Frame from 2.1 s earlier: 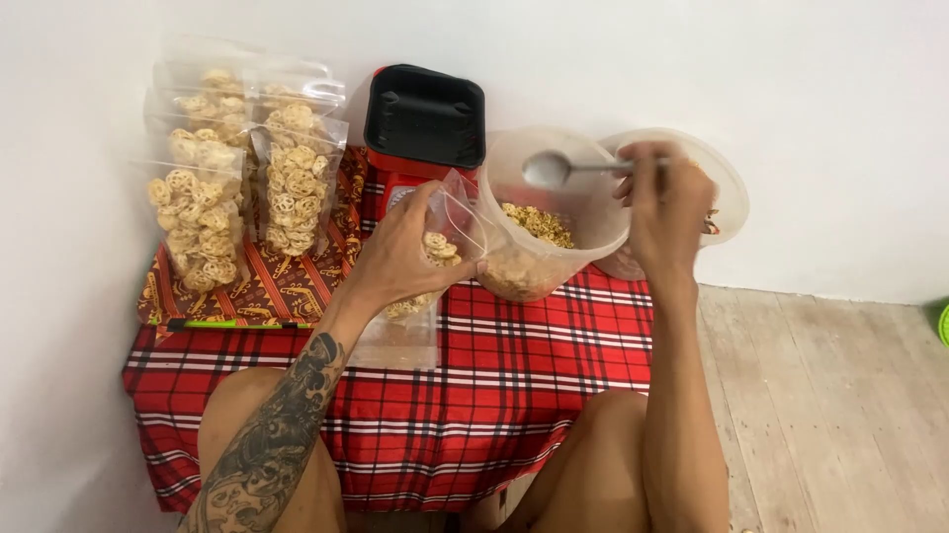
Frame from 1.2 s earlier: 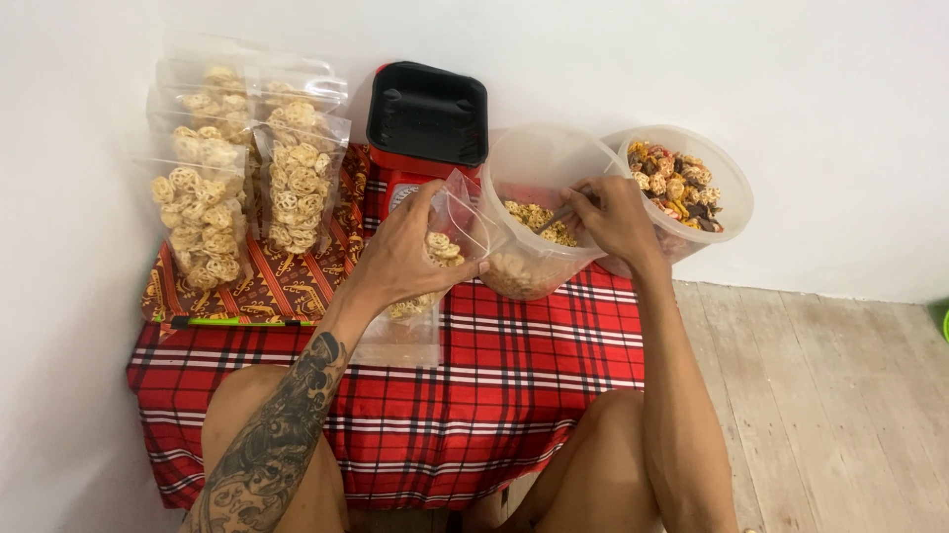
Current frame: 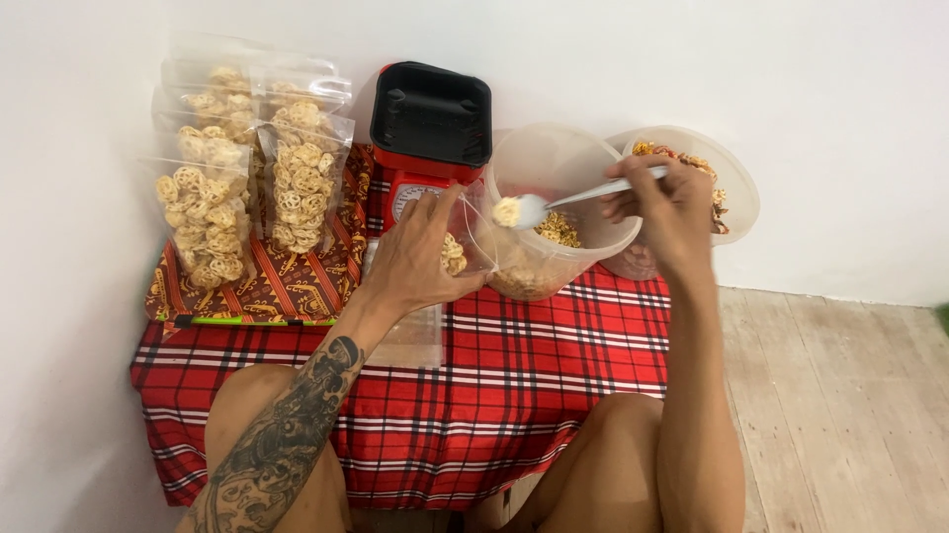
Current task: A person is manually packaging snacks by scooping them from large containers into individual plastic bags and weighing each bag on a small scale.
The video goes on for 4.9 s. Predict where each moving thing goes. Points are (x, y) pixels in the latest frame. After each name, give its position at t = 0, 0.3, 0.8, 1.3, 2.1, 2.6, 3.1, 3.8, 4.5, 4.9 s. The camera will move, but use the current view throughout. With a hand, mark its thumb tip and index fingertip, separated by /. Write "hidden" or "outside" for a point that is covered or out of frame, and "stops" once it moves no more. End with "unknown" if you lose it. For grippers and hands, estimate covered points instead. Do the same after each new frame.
metal spoon: (578, 197) (531, 206) (562, 216) (561, 221) (588, 196) (511, 219) (584, 208) (546, 217) (567, 213) (583, 203)
right hand: (632, 160)/(613, 169) (609, 157)/(590, 170) (571, 204)/(564, 211) (572, 197)/(568, 205) (640, 162)/(625, 172) (534, 194)/(523, 198) (609, 184)/(598, 191) (553, 201)/(552, 204) (597, 183)/(588, 191) (625, 176)/(611, 183)

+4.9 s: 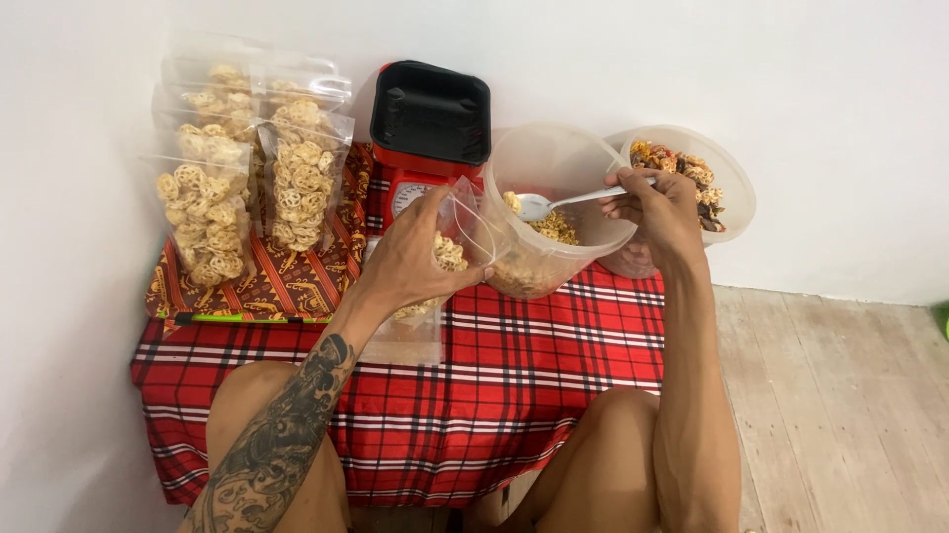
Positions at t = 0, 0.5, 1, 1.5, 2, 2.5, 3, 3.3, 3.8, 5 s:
metal spoon: (581, 198) (594, 191) (528, 197) hidden hidden hidden hidden hidden hidden hidden
clear zip bag partly filled with wheel snacks: (446, 255) (448, 253) (449, 251) (449, 245) (449, 245) (452, 238) (423, 267) (449, 263) (492, 279) (488, 263)
left hand: (493, 274)/(459, 183) (494, 272)/(458, 186) (493, 273)/(460, 183) (491, 266)/(454, 171) (489, 266)/(450, 171) (494, 267)/(443, 165) (386, 197)/(384, 169) (383, 201)/(386, 174) (414, 207)/(411, 183) (460, 223)/(464, 224)
right hand: (624, 171)/(610, 178) (645, 166)/(633, 170) (561, 173)/(548, 176) (592, 204)/(594, 212) (592, 213)/(592, 216) (500, 228)/(492, 222) (469, 241)/(468, 239) (502, 239)/(497, 236) (540, 275)/(537, 276) (535, 272)/(545, 242)

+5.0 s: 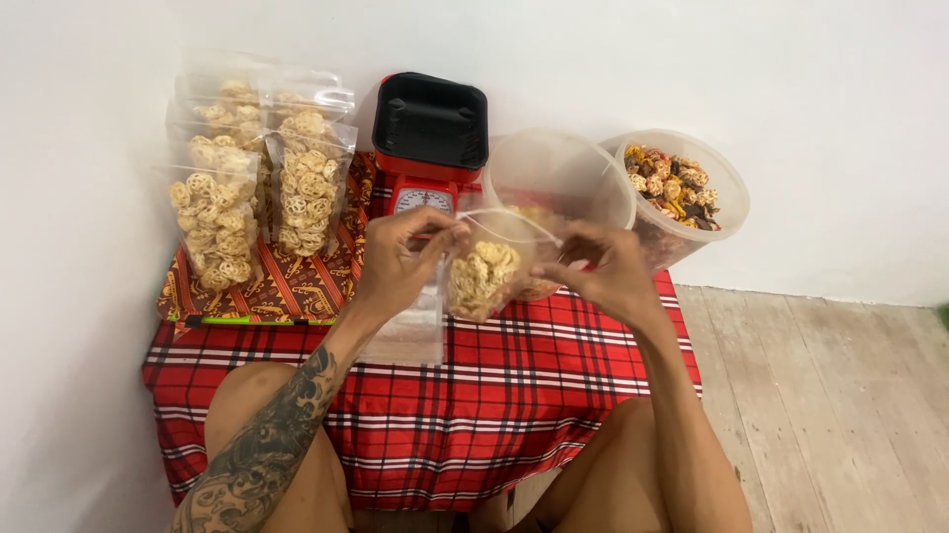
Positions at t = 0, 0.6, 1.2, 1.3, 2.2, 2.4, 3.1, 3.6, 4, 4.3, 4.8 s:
metal spoon: hidden hidden hidden hidden hidden hidden (555, 187) (534, 204) (513, 201) (520, 208) (534, 217)
clear zip bag partly filled with wheel snacks: (489, 266) (503, 251) (470, 253) (465, 261) (441, 236) (440, 238) (441, 242) stops
left hand: (461, 229)/(465, 230) (457, 234)/(461, 232) (481, 242)/(468, 198) (466, 234)/(456, 197) (486, 264)/(444, 157) (486, 263)/(443, 157) (483, 267)/(443, 164) stops
right hand: (535, 275)/(545, 245) (537, 248)/(538, 243) (499, 259)/(499, 258) (496, 267)/(496, 262) (579, 219)/(584, 220) (564, 242)/(580, 225) (557, 170)/(558, 170) (539, 198)/(536, 193) (512, 195)/(507, 188) (525, 196)/(517, 199) (546, 202)/(541, 202)

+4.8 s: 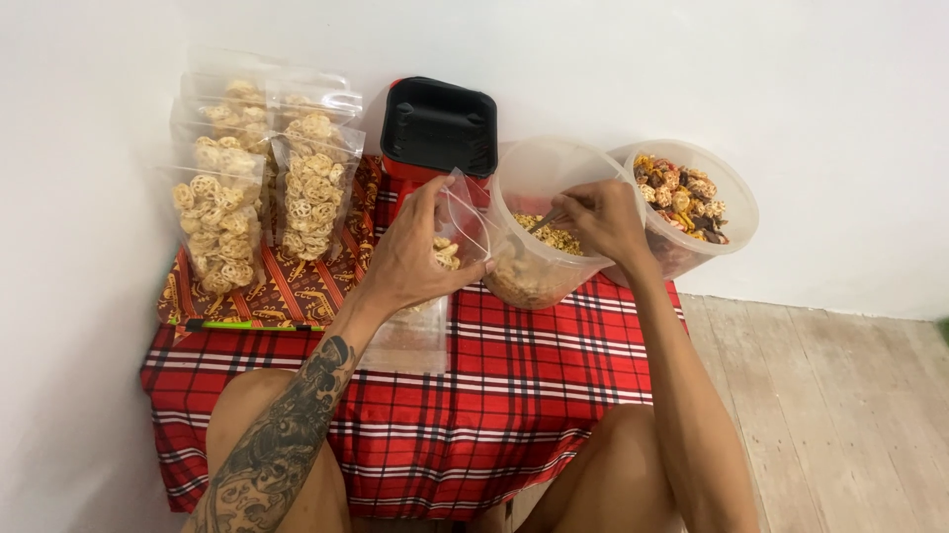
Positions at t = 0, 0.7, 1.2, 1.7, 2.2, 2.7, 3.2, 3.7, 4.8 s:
metal spoon: (543, 221) (578, 216) (607, 200) (522, 215) (582, 185) (561, 208) (585, 222) (595, 225) (552, 214)
left hand: (490, 271)/(455, 174) (488, 280)/(460, 185) (492, 287)/(469, 202) (495, 280)/(467, 190) (492, 275)/(463, 183) (492, 277)/(463, 185) (492, 278)/(467, 185) (493, 280)/(467, 189) (488, 276)/(460, 191)
right hand: (555, 206)/(550, 207) (624, 190)/(614, 191) (675, 178)/(666, 177) (550, 191)/(542, 187) (663, 145)/(648, 145) (567, 188)/(562, 197) (590, 202)/(585, 203) (618, 198)/(611, 202) (563, 196)/(555, 197)

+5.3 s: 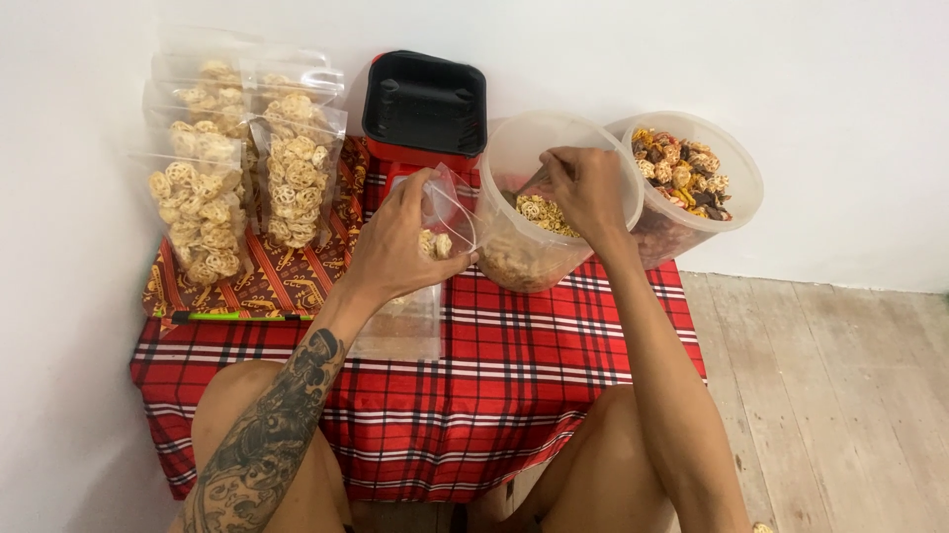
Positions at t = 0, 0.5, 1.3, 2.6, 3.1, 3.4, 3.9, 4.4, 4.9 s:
metal spoon: (532, 181) (531, 200) (584, 185) (558, 191) (554, 206) (557, 208) (549, 197) (544, 203) (568, 205)
right hand: (541, 163)/(532, 163) (540, 176)/(534, 180) (644, 155)/(631, 156) (581, 162)/(578, 174) (580, 175)/(569, 180) (573, 180)/(567, 181) (580, 168)/(569, 171) (553, 180)/(547, 185) (598, 176)/(588, 179)

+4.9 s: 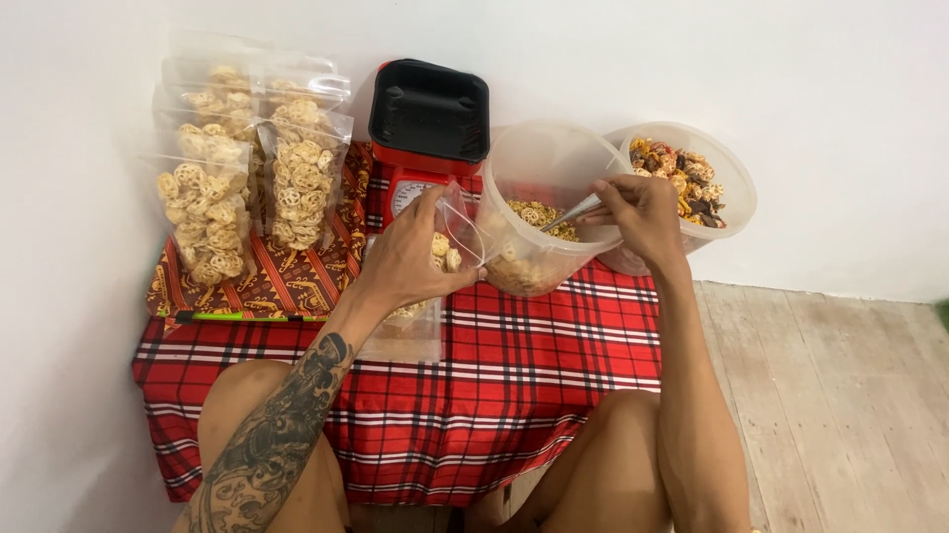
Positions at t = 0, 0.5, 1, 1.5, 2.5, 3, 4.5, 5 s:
clear zip bag partly filled with wheel snacks: (443, 253) (443, 254) (443, 255) (443, 257) (446, 258) (449, 263) (441, 243) (440, 225)
left hand: (483, 273)/(452, 186) (481, 275)/(453, 187) (478, 277)/(453, 190) (477, 274)/(453, 189) (483, 279)/(456, 191) (490, 278)/(464, 197) (472, 254)/(443, 183) (482, 238)/(430, 152)
right hand: (602, 184)/(592, 186) (570, 192)/(563, 192) (608, 176)/(598, 178) (579, 187)/(572, 189) (620, 181)/(606, 186) (640, 173)/(627, 176) (600, 170)/(603, 180) (559, 202)/(557, 211)

